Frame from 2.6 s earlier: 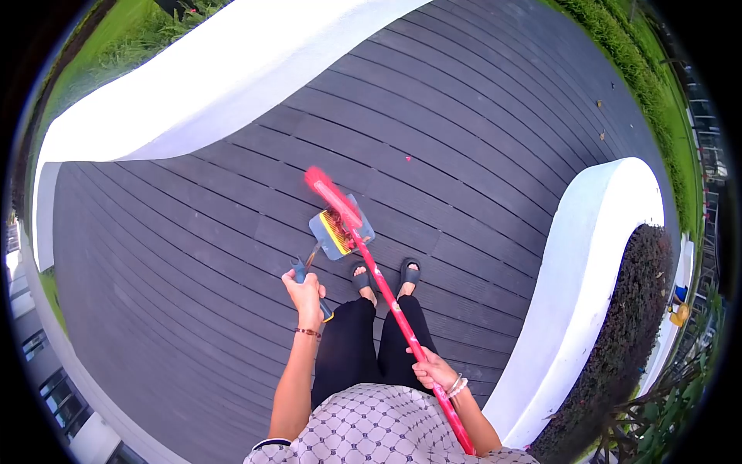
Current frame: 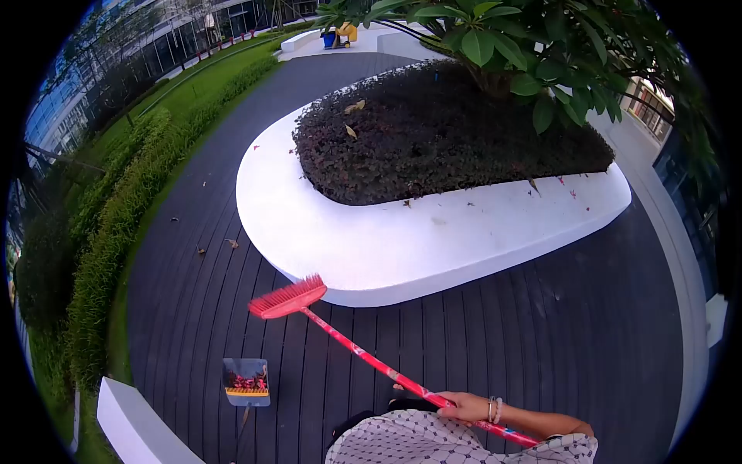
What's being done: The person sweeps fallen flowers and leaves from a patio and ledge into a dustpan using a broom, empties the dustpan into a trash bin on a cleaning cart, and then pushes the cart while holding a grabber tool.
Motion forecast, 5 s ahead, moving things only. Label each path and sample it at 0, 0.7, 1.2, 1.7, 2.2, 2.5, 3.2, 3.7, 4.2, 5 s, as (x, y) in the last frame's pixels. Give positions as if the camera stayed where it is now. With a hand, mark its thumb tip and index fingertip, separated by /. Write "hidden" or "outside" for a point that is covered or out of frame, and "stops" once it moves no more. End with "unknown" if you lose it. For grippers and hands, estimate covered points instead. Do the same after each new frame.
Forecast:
red broom: hidden (481, 223) (547, 212) (503, 216) (454, 224) (472, 250) (521, 218) (587, 213) (566, 228) (598, 201)
gray and yellow long-handled dustpan: hidden (357, 228) (424, 178) (445, 203) (420, 271) (417, 266) (450, 264) (511, 211) (512, 166) (568, 153)

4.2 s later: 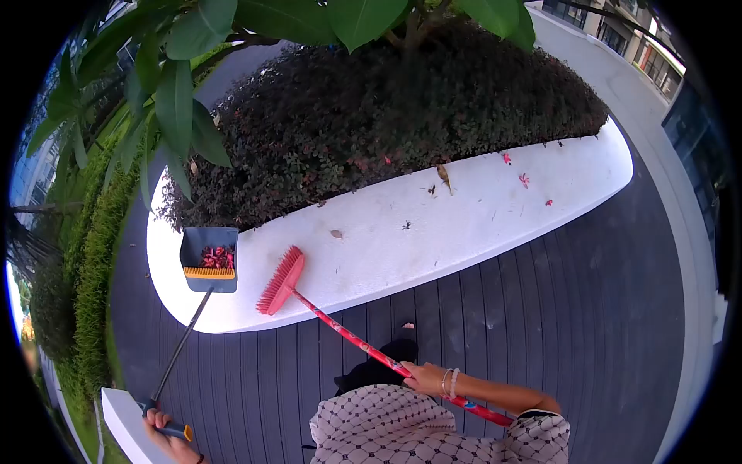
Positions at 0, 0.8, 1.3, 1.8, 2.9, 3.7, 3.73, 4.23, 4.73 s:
red broom: (351, 338) (482, 268) (565, 228) (576, 282) (574, 213) (574, 246) (577, 245) (579, 207) (602, 191)
gray and yellow long-handled dustpan: (210, 261) (346, 193) (419, 272) (463, 357) (539, 283) (552, 249) (548, 251) (534, 221) (545, 170)
left hand: (145, 412)/(148, 413) (284, 453)/(282, 422) outside outside (579, 438)/(577, 434) (605, 398)/(604, 399) (602, 398)/(599, 399) (609, 382)/(594, 373) (578, 235)/(566, 234)
right hand: (408, 380)/(404, 363) (545, 300)/(535, 290) (597, 264)/(589, 256) (621, 314)/(611, 305) (599, 241)/(593, 238) (601, 269)/(591, 266) (605, 267)/(596, 264) (603, 233)/(595, 229) (621, 219)/(615, 216)

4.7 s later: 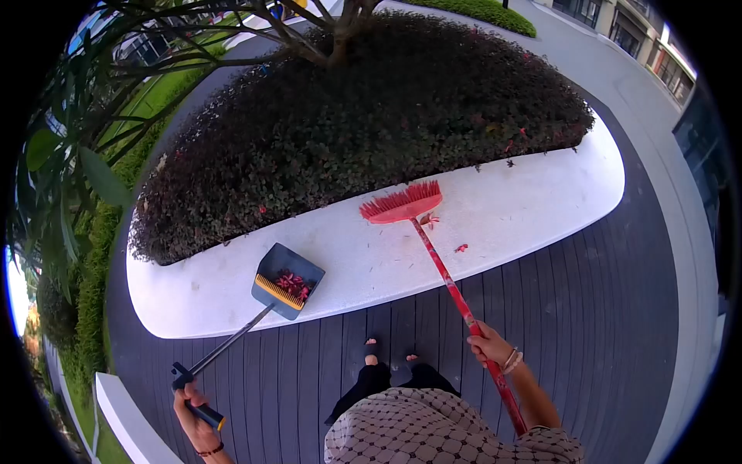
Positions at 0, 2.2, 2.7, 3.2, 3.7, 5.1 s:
red broom: (452, 288) (594, 196) (569, 207) (526, 222) (506, 262) (458, 252)
gray and yellow long-handled dustpan: (286, 282) (444, 177) (442, 177) (407, 190) (356, 181) (341, 191)
left hand: (180, 386)/(186, 380) (379, 57)/(358, 61) (365, 60)/(348, 65) (281, 91)/(278, 91) (243, 131)/(257, 106) (288, 132)/(290, 136)
right hand: (468, 339)/(466, 327) (586, 215)/(590, 211) (572, 257)/(572, 251) (505, 256)/(514, 254) (481, 307)/(492, 301) (446, 288)/(448, 293)

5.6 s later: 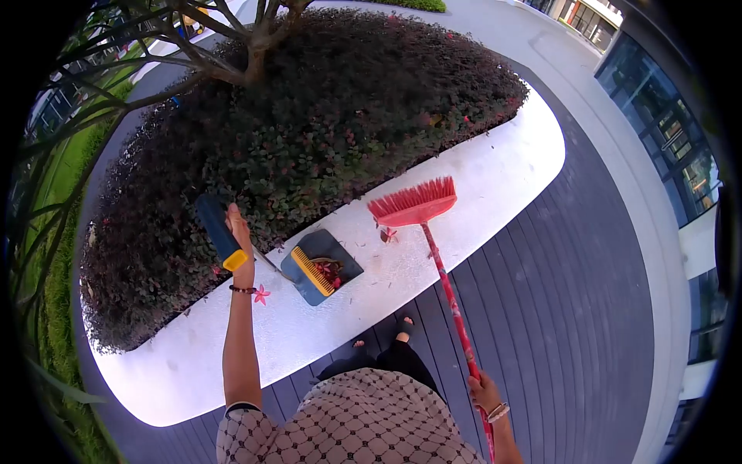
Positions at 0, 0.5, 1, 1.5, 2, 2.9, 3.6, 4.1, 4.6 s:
red broom: (452, 302) (423, 347) (429, 331) (413, 326) (450, 354) (354, 425) (346, 443) (320, 409) (281, 414)
gray and yellow long-handled dustpan: (320, 267) (319, 286) (305, 295) (292, 309) (303, 360) (263, 398) (231, 408) (178, 412) (162, 414)
left hand: (231, 209)/(239, 212) (256, 215)/(262, 226) (240, 224)/(247, 232) (216, 239)/(222, 244) (198, 298)/(209, 300) (180, 337)/(193, 340) (165, 348)/(176, 358) (108, 395)/(120, 404) (114, 416)/(126, 425)
right hand: (468, 380)/(469, 383) (433, 427)/(436, 431) (430, 391)/(435, 393) (421, 375)/(427, 377) (446, 406)/(450, 407) outside outside (324, 445)/(330, 445) outside

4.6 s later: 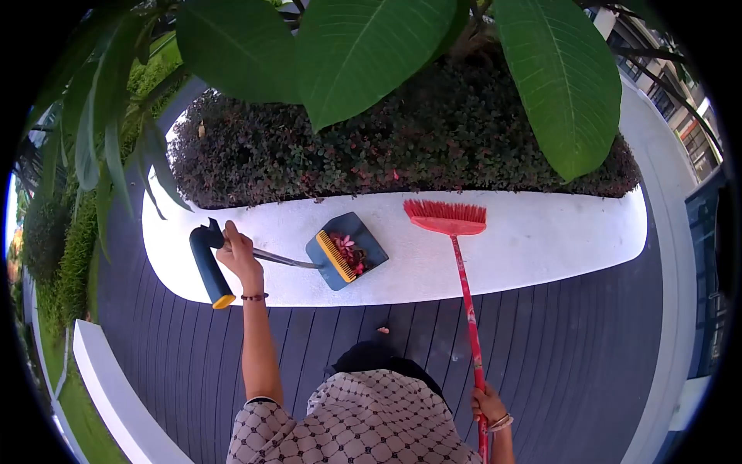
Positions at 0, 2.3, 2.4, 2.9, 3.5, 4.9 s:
red broom: (470, 311) hidden (90, 223) (103, 167) (118, 147) (128, 117)
gray and yellow long-handled dustpan: (345, 252) hidden (114, 308) (82, 221) (95, 146) (128, 113)

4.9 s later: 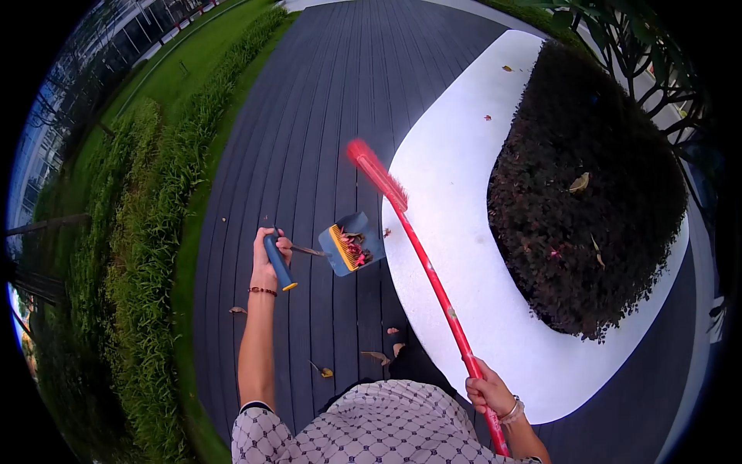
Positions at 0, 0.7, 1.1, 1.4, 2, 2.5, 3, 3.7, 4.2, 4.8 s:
red broom: (431, 276) (379, 349) (364, 396) (386, 403) (310, 392) (288, 416) (235, 268) (222, 273) (188, 270) (185, 289)
gray and yellow long-handled dustpan: (350, 245) (296, 313) (261, 383) (262, 415) (260, 419) (255, 417) (199, 345) (184, 299) (170, 303) (170, 310)
left hand: (270, 231)/(277, 235) (235, 352)/(241, 350) (241, 430)/(243, 426) (243, 463)/(246, 459) (254, 444)/(256, 444) (254, 449)/(256, 447) (195, 401)/(196, 398) (165, 340)/(166, 339) (159, 341)/(160, 341) (159, 350)/(161, 349)
right hand: (470, 385)/(464, 362) (426, 437)/(421, 414) (395, 435)/(392, 427) (406, 429)/(408, 427) (338, 420)/(338, 414) (322, 436)/(320, 426) (246, 282)/(247, 278) (230, 286)/(235, 282) (193, 283)/(196, 280) (183, 304)/(190, 302)

